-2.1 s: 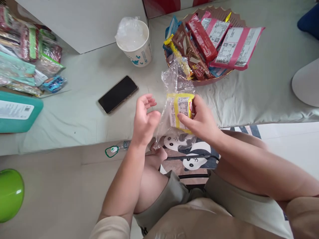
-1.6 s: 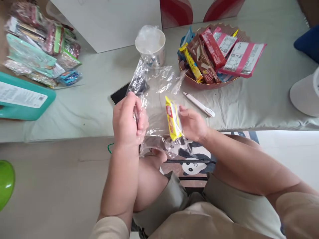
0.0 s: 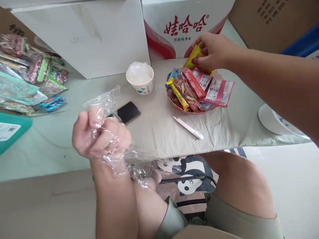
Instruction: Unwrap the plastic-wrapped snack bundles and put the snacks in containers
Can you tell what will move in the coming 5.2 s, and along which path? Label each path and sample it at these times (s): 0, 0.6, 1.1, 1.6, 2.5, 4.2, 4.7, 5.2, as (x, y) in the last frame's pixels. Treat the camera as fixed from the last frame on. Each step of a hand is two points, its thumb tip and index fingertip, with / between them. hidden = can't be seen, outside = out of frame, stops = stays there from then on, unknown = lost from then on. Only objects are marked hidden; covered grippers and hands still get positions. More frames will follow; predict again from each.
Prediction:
yellow Nabati wafer pack: (195, 57) (197, 68) stops
clear plastic wrap: (117, 136) (134, 143) (142, 147) (155, 153) (142, 157) (144, 142) (143, 141) (141, 141)
right hand: (194, 61)/(191, 53) (165, 136)/(165, 125) (170, 124)/(173, 131) (191, 118)/(191, 123) (173, 137)/(170, 132) (168, 146)/(167, 130) (170, 156)/(158, 144) (170, 155)/(159, 145)

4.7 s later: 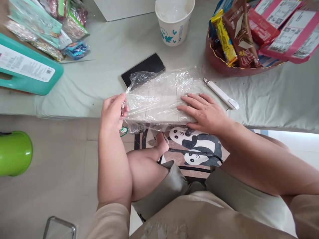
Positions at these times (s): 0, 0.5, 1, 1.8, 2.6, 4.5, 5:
clear plastic wrap: (162, 100) (161, 98) (159, 99) (154, 105) (162, 103) (192, 101) (209, 88)
left hand: (125, 93)/(125, 102) (121, 88)/(122, 95) (124, 85)/(124, 84) (90, 90)/(85, 90) (140, 106)/(134, 112) (117, 86)/(123, 76) (124, 68)/(132, 62)
right hand: (187, 122)/(178, 107) (188, 121)/(178, 107) (188, 121)/(178, 108) (188, 122)/(177, 109) (183, 125)/(178, 108) (278, 117)/(315, 83) unknown

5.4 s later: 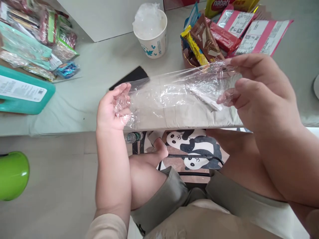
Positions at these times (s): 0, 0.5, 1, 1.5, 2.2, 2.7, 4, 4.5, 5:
clear plastic wrap: (174, 96) (160, 107) (151, 103) (149, 104) (152, 107) (152, 108) (152, 113) (147, 113) (160, 114)
left hand: (121, 90)/(125, 86) (122, 95)/(122, 95) (178, 123)/(179, 116) (184, 130)/(181, 115) (115, 110)/(111, 110) (120, 116)/(111, 109) unknown
right hand: (226, 87)/(223, 69) (197, 106)/(200, 84) (184, 106)/(183, 102) (186, 112)/(186, 115) (184, 115)/(183, 117) (184, 114)/(182, 117) (182, 104)/(181, 102) (172, 103)/(177, 106) (192, 117)/(191, 110)

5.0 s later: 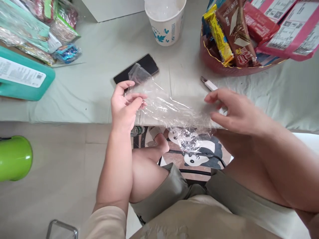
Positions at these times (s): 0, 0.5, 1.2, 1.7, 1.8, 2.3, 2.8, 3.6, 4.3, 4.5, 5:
clear plastic wrap: (169, 110) (185, 84) (193, 111) (189, 111) (187, 112) (193, 109) (185, 111) (191, 92) (193, 89) (191, 92) (189, 98)
left hand: (144, 98)/(132, 86) (157, 85)/(153, 69) (179, 90)/(175, 94) (179, 93)/(173, 97) (178, 91)/(172, 95) (182, 88)/(175, 78) (186, 89)/(178, 88) (164, 68)/(172, 83) (186, 91)/(181, 98) (181, 93)/(180, 92) (178, 98)/(173, 84)
right hand: (205, 115)/(204, 108) (193, 96)/(191, 99) (197, 99)/(199, 88) (200, 93)/(205, 95) (204, 92)/(207, 95) (207, 88)/(207, 87) (200, 94)/(203, 84) (204, 87)/(207, 95) (204, 88)/(206, 91) (199, 93)/(199, 89) (206, 94)/(209, 91)

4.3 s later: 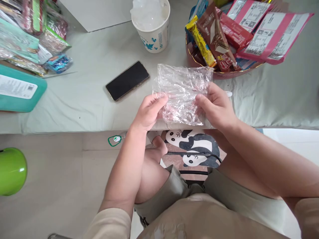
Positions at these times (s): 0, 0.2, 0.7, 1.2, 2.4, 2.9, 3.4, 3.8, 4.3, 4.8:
clear plastic wrap: (182, 94) (181, 97) (180, 103) (179, 105) outside (160, 22) (145, 20) (150, 11) (150, 11) outside
white paper cup with blue print: (152, 27) (152, 27) (152, 27) (152, 27) (152, 27) (152, 27) (152, 27) (152, 27) (152, 27) outside
red scalloped bowl of snacks: (230, 41) (230, 41) (230, 41) (230, 41) (230, 41) (230, 41) (230, 41) (230, 41) (230, 41) (255, 29)
left hand: (175, 98)/(172, 103) (171, 99)/(171, 98) (169, 104)/(163, 90) (169, 92)/(159, 81) (161, 88)/(159, 89) (160, 87)/(161, 92) (160, 86)/(163, 91) (159, 86)/(162, 92) (149, 53)/(135, 23) (195, 21)/outside
right hand: (191, 95)/(195, 96) (187, 99)/(188, 95) (193, 100)/(197, 96) (182, 121)/(189, 123) outside outside outside/(145, 8) (223, 14)/(208, 28) (215, 75)/(209, 74) (247, 70)/(242, 74)

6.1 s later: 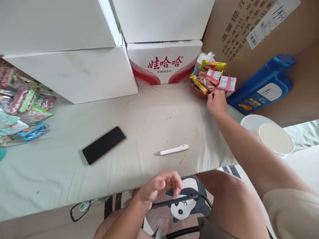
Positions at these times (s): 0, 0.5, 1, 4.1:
red scalloped bowl of snacks: (210, 81) hidden hidden (206, 57)
clear plastic bowl: (26, 82) (26, 82) (26, 82) (162, 120)
left hand: (166, 181)/(178, 191) (167, 177)/(184, 186) (84, 159)/(102, 157) (131, 146)/(133, 137)

